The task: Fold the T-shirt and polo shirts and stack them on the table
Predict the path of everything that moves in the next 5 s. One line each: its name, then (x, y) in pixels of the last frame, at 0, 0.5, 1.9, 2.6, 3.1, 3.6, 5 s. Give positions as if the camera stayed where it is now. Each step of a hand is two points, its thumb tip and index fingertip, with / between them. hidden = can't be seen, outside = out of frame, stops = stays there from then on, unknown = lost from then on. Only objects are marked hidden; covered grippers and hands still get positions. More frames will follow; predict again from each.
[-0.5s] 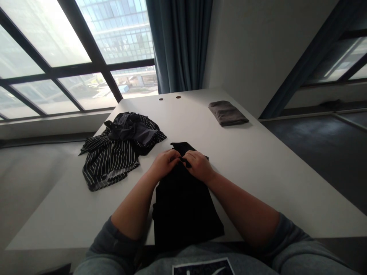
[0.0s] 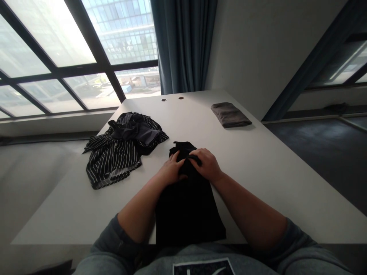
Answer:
black shirt: (188, 197) (155, 138) (131, 126) (131, 126) (131, 126) (131, 126) hidden
gray printed T-shirt: (231, 115) (231, 115) (228, 117) (215, 153) (201, 165) (195, 173) (127, 137)
left hand: (185, 177)/(188, 161) (146, 119)/(150, 114) (157, 147)/(155, 138) (194, 182)/(194, 178) (138, 166)/(135, 169) (179, 175)/(185, 162) (100, 162)/(92, 157)
right hand: (190, 157)/(188, 156) (202, 148)/(203, 135) (225, 126)/(224, 126) (250, 142)/(255, 148) (286, 176)/(289, 178) (218, 174)/(213, 165) (155, 138)/(151, 130)

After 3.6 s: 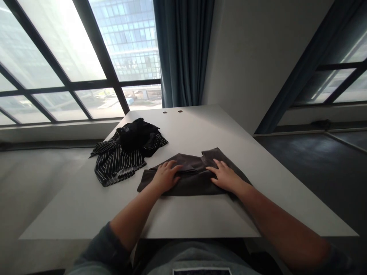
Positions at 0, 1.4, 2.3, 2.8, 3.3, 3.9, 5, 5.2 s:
gray printed T-shirt: (192, 176) (131, 143) (130, 144) (130, 144) (130, 142) (128, 134) stops
black-and-white striped polo shirt: (123, 157) (123, 157) (123, 157) (123, 157) (114, 174) (112, 157) stops
left hand: (178, 177)/(183, 166) (105, 166)/(98, 161) (171, 180)/(173, 171) (161, 172)/(162, 165) (152, 153)/(143, 147) (143, 143)/(137, 139) (154, 165)/(152, 158) (154, 166)/(153, 160)
right hand: (212, 178)/(207, 169) (157, 145)/(153, 138) (218, 179)/(214, 171) (214, 176)/(210, 168) (214, 174)/(210, 167) (216, 175)/(210, 169) (209, 166)/(205, 160) (208, 166)/(205, 159)

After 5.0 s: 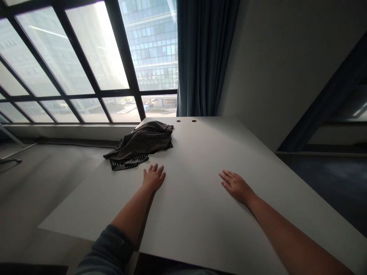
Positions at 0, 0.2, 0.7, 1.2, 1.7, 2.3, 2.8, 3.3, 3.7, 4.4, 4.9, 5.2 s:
gray printed T-shirt: (143, 140) (143, 140) (143, 140) (143, 140) (143, 140) (143, 140) (143, 140) (144, 139) (145, 140) (171, 162) (173, 176) (172, 177)
left hand: (164, 173)/(163, 166) (164, 174)/(164, 167) (168, 180)/(169, 170) unknown

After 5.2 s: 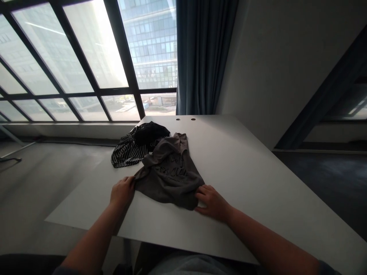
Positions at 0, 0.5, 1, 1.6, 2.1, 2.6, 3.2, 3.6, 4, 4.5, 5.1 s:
gray printed T-shirt: (171, 173) (163, 179) (167, 197) (176, 192) (179, 187) (186, 187) (206, 179) (204, 179) (203, 181) (200, 183) (199, 183)
black-and-white striped polo shirt: (129, 151) (129, 151) (129, 151) (129, 151) (129, 151) (129, 151) (129, 151) (129, 151) (135, 147) (124, 147) (126, 150)
left hand: (133, 182)/(134, 177) (115, 198)/(113, 212) (109, 226)/(96, 237) (159, 189)/(164, 180) (175, 167)/(172, 160) (182, 164)/(178, 158) (197, 161)/(196, 153) (171, 146)/(171, 144) (163, 142)/(164, 140) (138, 142)/(133, 143) (138, 147)/(136, 144)
right hand: (196, 205)/(195, 199) (212, 196)/(215, 198) (235, 241)/(238, 237) (193, 175)/(192, 165) (188, 162)/(187, 156) (203, 161)/(199, 156) (236, 159)/(231, 156) (234, 161)/(232, 155) (234, 162)/(233, 156) stops

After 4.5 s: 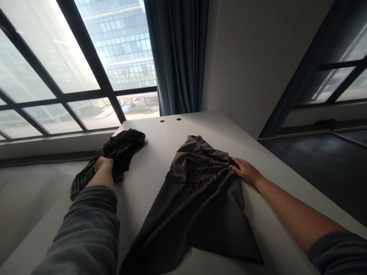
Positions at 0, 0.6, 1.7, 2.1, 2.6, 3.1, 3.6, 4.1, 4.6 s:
gray printed T-shirt: (196, 199) (195, 197) (192, 192) (193, 193) (198, 203) (197, 194) (203, 209) (206, 221) (208, 216)
left hand: (115, 157)/(110, 158) (114, 165)/(112, 161) (139, 221)/(142, 210) (128, 221)/(131, 218) (141, 260)/(140, 251) (117, 259)/(123, 250) outside (158, 242)/(162, 237) (201, 176)/(204, 168)
right hand: (230, 166)/(228, 158) (230, 167)/(228, 160) (252, 239)/(236, 229) (300, 230)/(288, 232) outside/(297, 274) (307, 266)/(296, 263) outside (270, 230)/(261, 225) (218, 168)/(214, 162)

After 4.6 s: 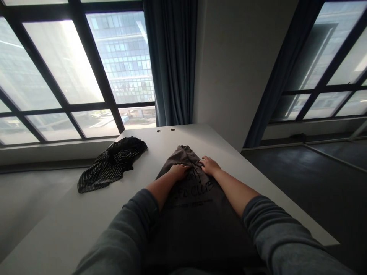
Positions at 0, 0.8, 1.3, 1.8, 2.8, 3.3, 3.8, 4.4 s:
gray printed T-shirt: (193, 205) (186, 203) (187, 205) (186, 202) stops
left hand: (188, 172)/(190, 167) (149, 156)/(148, 155) (154, 162)/(153, 161) unknown
right hand: (201, 167)/(199, 163) (209, 156)/(209, 154) (208, 156)/(209, 158) (230, 155)/(232, 153) (222, 155)/(224, 154) (251, 167)/(257, 171) stops

